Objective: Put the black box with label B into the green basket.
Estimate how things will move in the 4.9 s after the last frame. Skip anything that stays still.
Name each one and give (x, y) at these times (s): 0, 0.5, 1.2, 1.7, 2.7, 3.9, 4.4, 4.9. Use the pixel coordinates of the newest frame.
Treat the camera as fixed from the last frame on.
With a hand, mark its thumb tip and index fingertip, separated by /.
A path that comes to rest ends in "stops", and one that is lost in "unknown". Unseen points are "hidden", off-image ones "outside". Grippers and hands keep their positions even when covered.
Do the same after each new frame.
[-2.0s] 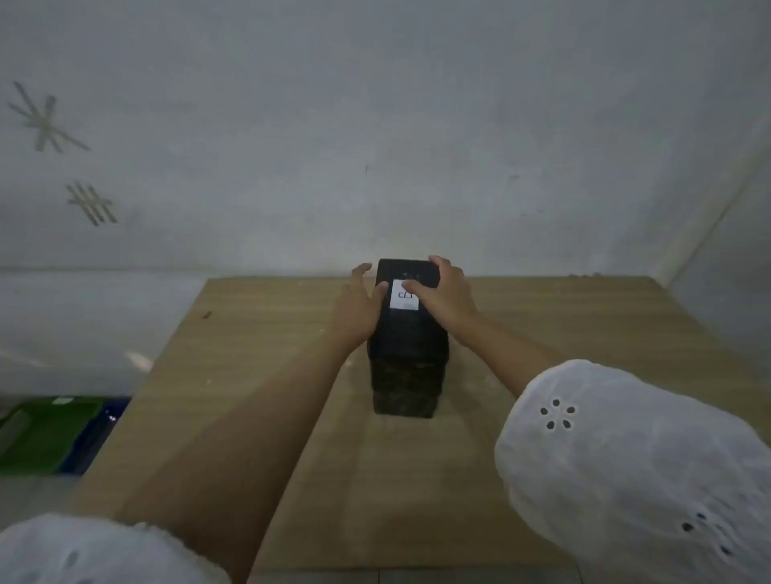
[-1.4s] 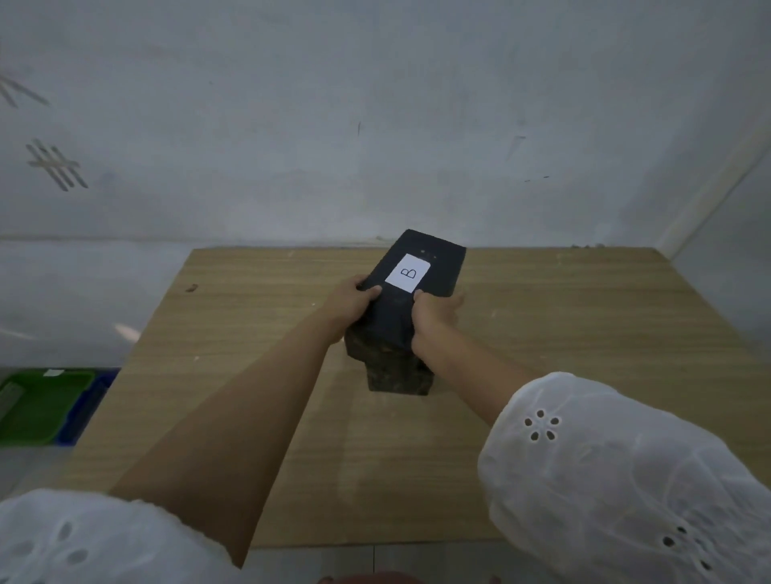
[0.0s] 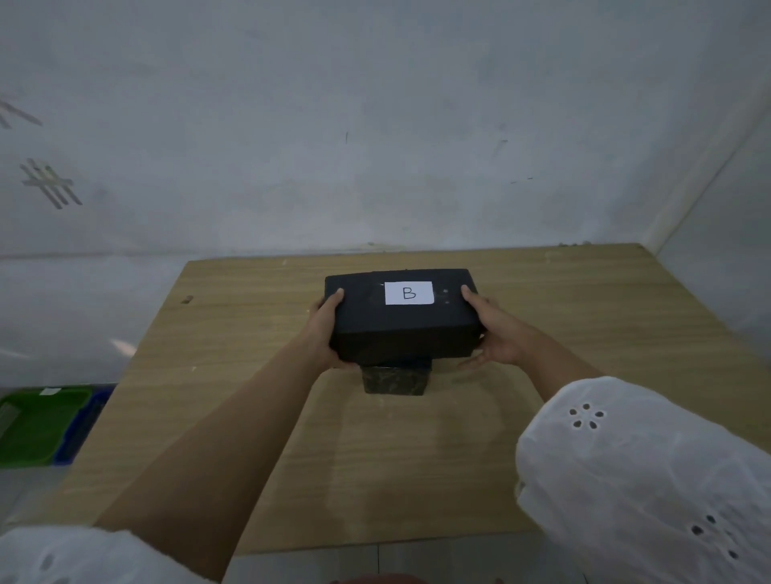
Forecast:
black box labeled B: (404, 313) (395, 187) outside (186, 148) outside outside outside (35, 416)
left hand: (349, 291)/(340, 301) (323, 161)/(312, 156) outside (56, 110)/(75, 137) outside outside outside outside
right hand: (456, 291)/(461, 308) (467, 177)/(461, 185) outside (238, 119)/(257, 147) outside outside outside (37, 411)/(36, 417)

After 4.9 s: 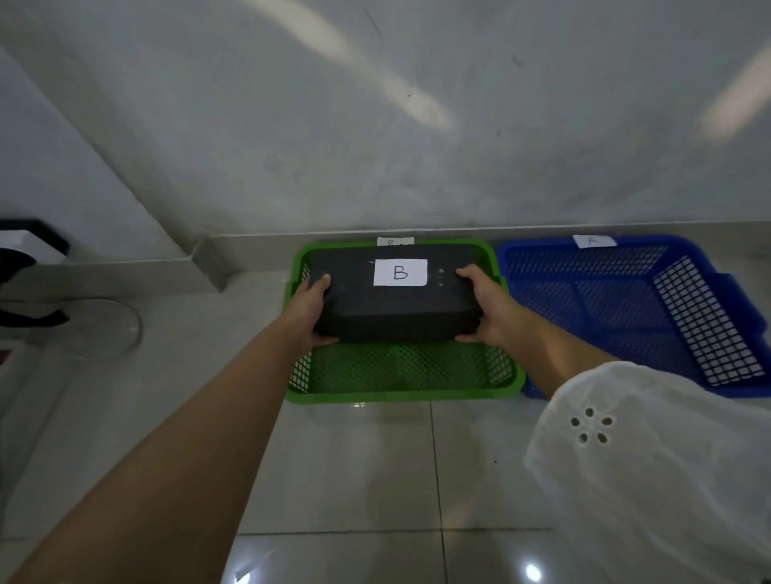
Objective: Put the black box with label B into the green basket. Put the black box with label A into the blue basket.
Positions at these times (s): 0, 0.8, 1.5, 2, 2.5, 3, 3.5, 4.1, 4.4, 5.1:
left hand: (329, 276)/(326, 280) (335, 295)/(328, 292) outside unknown
right hand: (451, 273)/(450, 287) (444, 292)/(444, 298) outside unknown

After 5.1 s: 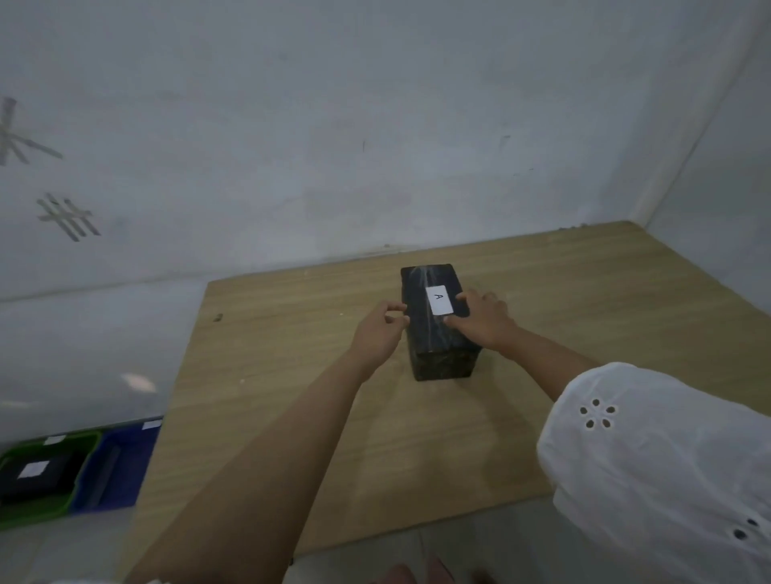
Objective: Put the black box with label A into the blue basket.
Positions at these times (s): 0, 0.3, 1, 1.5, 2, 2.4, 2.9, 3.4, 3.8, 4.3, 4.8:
black box labeled A: (436, 318) (431, 317) (409, 324) (397, 320) (405, 310) (404, 235) (429, 226) (446, 238) (420, 183) (389, 158) (395, 176)
left hand: (404, 314)/(404, 306) (431, 339)/(411, 326) (399, 343)/(363, 327) (375, 327)/(340, 312) (374, 293)/(347, 291) (366, 220)/(340, 227) (410, 221)/(395, 241) (421, 180)/(405, 188) (383, 144)/(364, 157) (350, 150)/(347, 163) (345, 175)/(332, 193)
right hand: (441, 319)/(457, 296) (459, 328)/(471, 311) (439, 315)/(441, 320) (430, 292)/(439, 279) (437, 284)/(445, 287) (453, 203)/(464, 202) (438, 148)/(439, 133) (429, 157)/(411, 115) (439, 142)/(426, 125) (450, 151)/(460, 135) (457, 139)/(450, 159)

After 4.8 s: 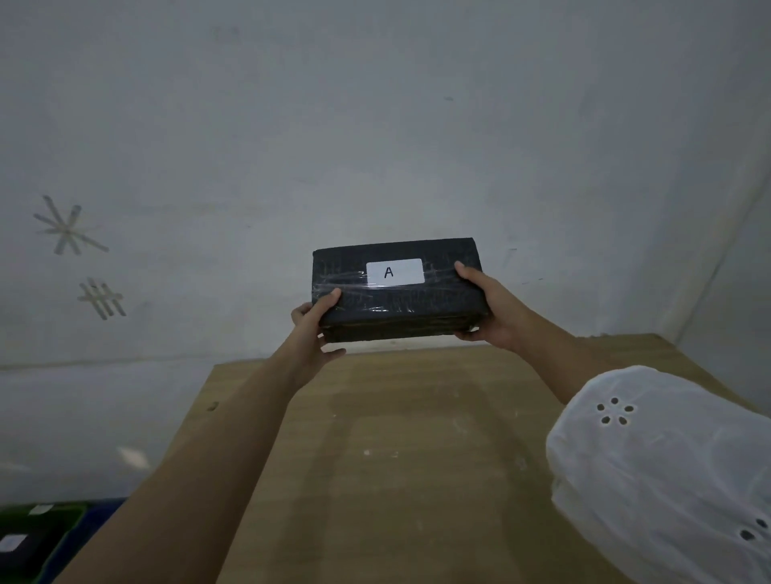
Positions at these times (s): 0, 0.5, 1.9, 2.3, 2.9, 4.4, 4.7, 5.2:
black box labeled A: (398, 287) (318, 319) outside outside outside (108, 527) (116, 535) (119, 544)
left hand: (339, 295)/(329, 306) (254, 309)/(259, 312) outside outside outside (74, 535)/(79, 532) (82, 544)/(88, 539) (85, 558)/(94, 546)
right hand: (449, 270)/(445, 283) (368, 297)/(371, 312) outside outside outside (130, 520)/(143, 520) (138, 529)/(150, 532) (139, 540)/(153, 539)

